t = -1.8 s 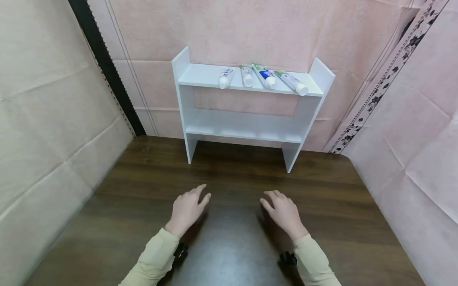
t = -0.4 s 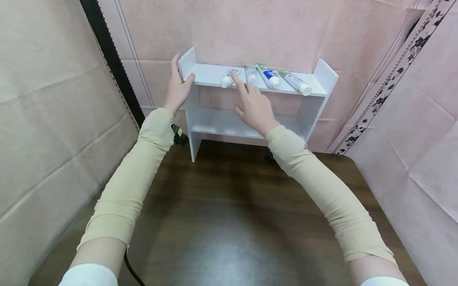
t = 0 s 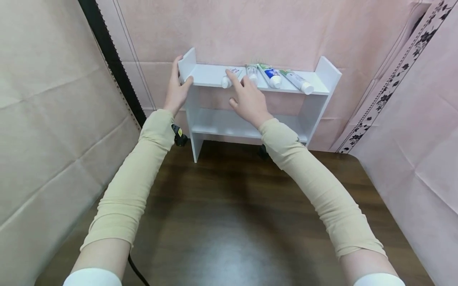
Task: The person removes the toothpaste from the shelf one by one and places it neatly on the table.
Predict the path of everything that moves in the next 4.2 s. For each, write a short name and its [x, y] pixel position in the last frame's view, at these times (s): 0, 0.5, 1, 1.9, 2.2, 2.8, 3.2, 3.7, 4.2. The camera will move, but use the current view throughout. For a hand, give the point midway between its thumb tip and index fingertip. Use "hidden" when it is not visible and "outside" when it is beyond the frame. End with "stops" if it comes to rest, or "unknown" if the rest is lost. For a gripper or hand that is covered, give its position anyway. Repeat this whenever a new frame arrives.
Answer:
white toothpaste tube with blue lettering: [233, 75] [228, 79] [227, 83] [222, 136] [223, 172] [214, 192] stops
right hand: [227, 84] [224, 84] [225, 93] [224, 143] [222, 173] [213, 206] [211, 206] [224, 162] [247, 90]

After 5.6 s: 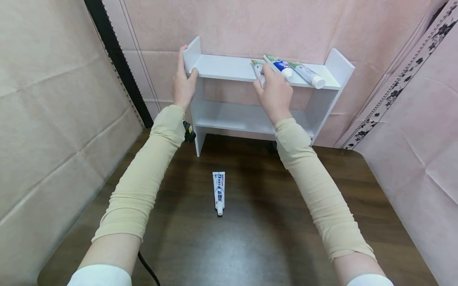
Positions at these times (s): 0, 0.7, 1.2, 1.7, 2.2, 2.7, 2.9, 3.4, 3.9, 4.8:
slim white and green toothpaste tube: [258, 73] [261, 84] [270, 108] [259, 152] [254, 179] [247, 184] [246, 186] [244, 187] stops
right hand: [259, 77] [260, 89] [272, 112] [260, 152] [252, 178] [245, 187] [242, 193] [240, 196] [240, 193] [286, 71]

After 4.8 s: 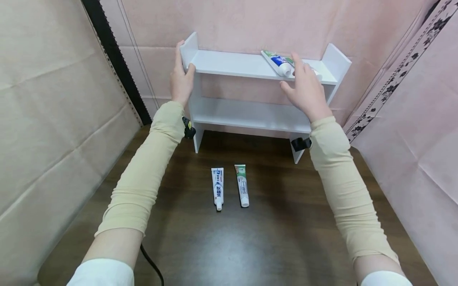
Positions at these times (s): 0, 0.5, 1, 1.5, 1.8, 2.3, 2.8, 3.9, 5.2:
blue and green toothpaste tube: [278, 63] [280, 67] [279, 68] [280, 71] [281, 74] [281, 78] [281, 79] [286, 114] [272, 181]
right hand: [284, 66] [280, 69] [278, 71] [280, 75] [282, 78] [281, 83] [281, 85] [288, 116] [271, 182]

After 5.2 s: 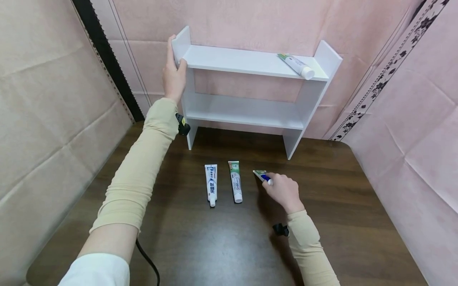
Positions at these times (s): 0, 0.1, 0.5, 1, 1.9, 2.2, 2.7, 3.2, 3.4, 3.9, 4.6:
white and green toothpaste tube with wide cap: [298, 66] [298, 66] [298, 66] [298, 66] [298, 66] [298, 66] [298, 66] [297, 69] [297, 69] [298, 69] [299, 75]
right hand: [264, 179] [262, 180] [259, 179] [258, 182] [261, 174] [278, 132] [306, 69] [297, 67] [296, 69] [300, 71] [303, 79]

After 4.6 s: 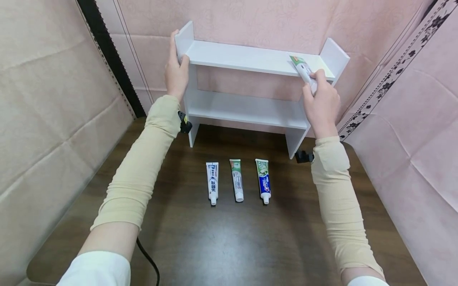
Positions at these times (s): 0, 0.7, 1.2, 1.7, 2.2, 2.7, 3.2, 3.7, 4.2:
white and green toothpaste tube with wide cap: [305, 74] [313, 89] [314, 110] [303, 143] [300, 170] [294, 174] [292, 173] [291, 176] [289, 180]
right hand: [309, 78] [317, 96] [320, 115] [310, 141] [303, 163] [297, 169] [292, 180] [288, 183] [287, 186]

